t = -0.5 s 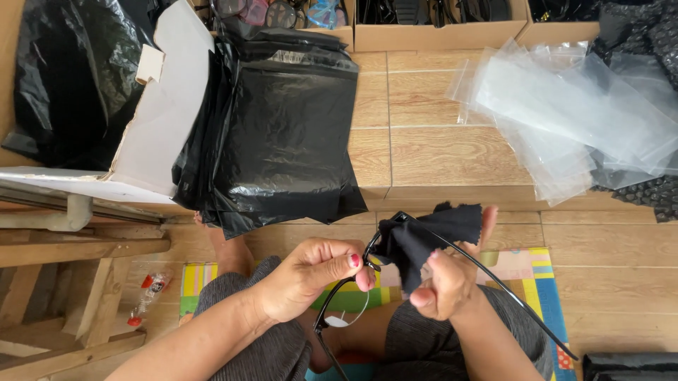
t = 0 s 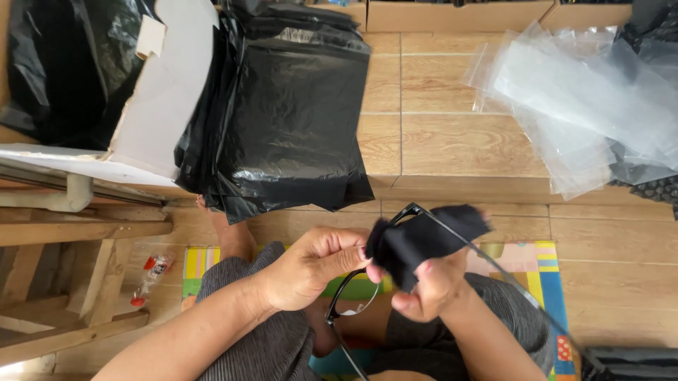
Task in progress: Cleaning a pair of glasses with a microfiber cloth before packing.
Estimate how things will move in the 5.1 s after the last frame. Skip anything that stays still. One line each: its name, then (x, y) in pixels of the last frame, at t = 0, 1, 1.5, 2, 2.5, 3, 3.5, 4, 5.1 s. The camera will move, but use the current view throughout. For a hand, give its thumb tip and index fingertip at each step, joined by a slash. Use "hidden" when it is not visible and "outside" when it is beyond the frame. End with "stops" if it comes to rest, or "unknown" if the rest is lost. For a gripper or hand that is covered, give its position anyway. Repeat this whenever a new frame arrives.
black half-rim eyeglasses: (371, 261) (370, 229) (377, 230) (377, 230) (384, 234) (392, 239) (395, 248) (390, 249) (358, 217)
black microfiber cloth: (420, 241) (381, 238) (384, 241) (386, 244) (394, 241) (391, 246) (393, 255) (391, 258) (461, 240)
left hand: (367, 250)/(373, 277) (362, 223)/(368, 249) (376, 238)/(395, 237) (377, 244)/(389, 236) (383, 247)/(389, 232) (387, 248)/(389, 242) (390, 258)/(360, 245) (389, 260)/(371, 244) (358, 220)/(366, 222)
right hand: (405, 305)/(419, 264) (390, 265)/(383, 254) (399, 250)/(396, 250) (403, 279)/(402, 264) (401, 239)/(421, 221) (396, 240)/(416, 211) (391, 246)/(405, 197) (387, 250)/(404, 193) (450, 242)/(473, 226)

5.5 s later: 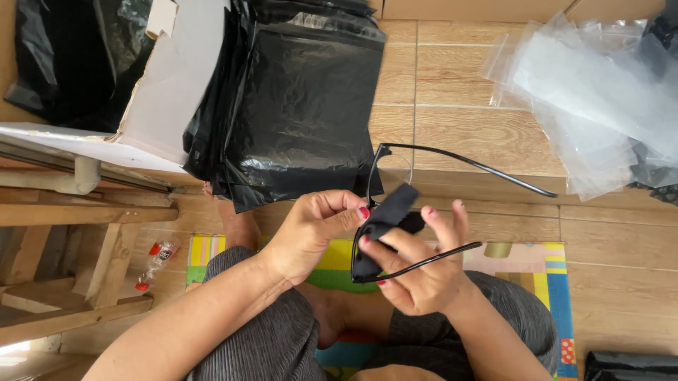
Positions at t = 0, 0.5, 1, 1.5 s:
black half-rim eyeglasses: (369, 207) (380, 209) (384, 215) (374, 211)
black microfiber cloth: (386, 224) (397, 239) (414, 242) (380, 259)
left hand: (369, 208)/(374, 215) (378, 216)/(383, 225) (391, 219)/(385, 235) (377, 217)/(374, 228)
right hand: (381, 286)/(361, 247) (390, 280)/(381, 264) (408, 283)/(398, 275) (408, 307)/(383, 287)

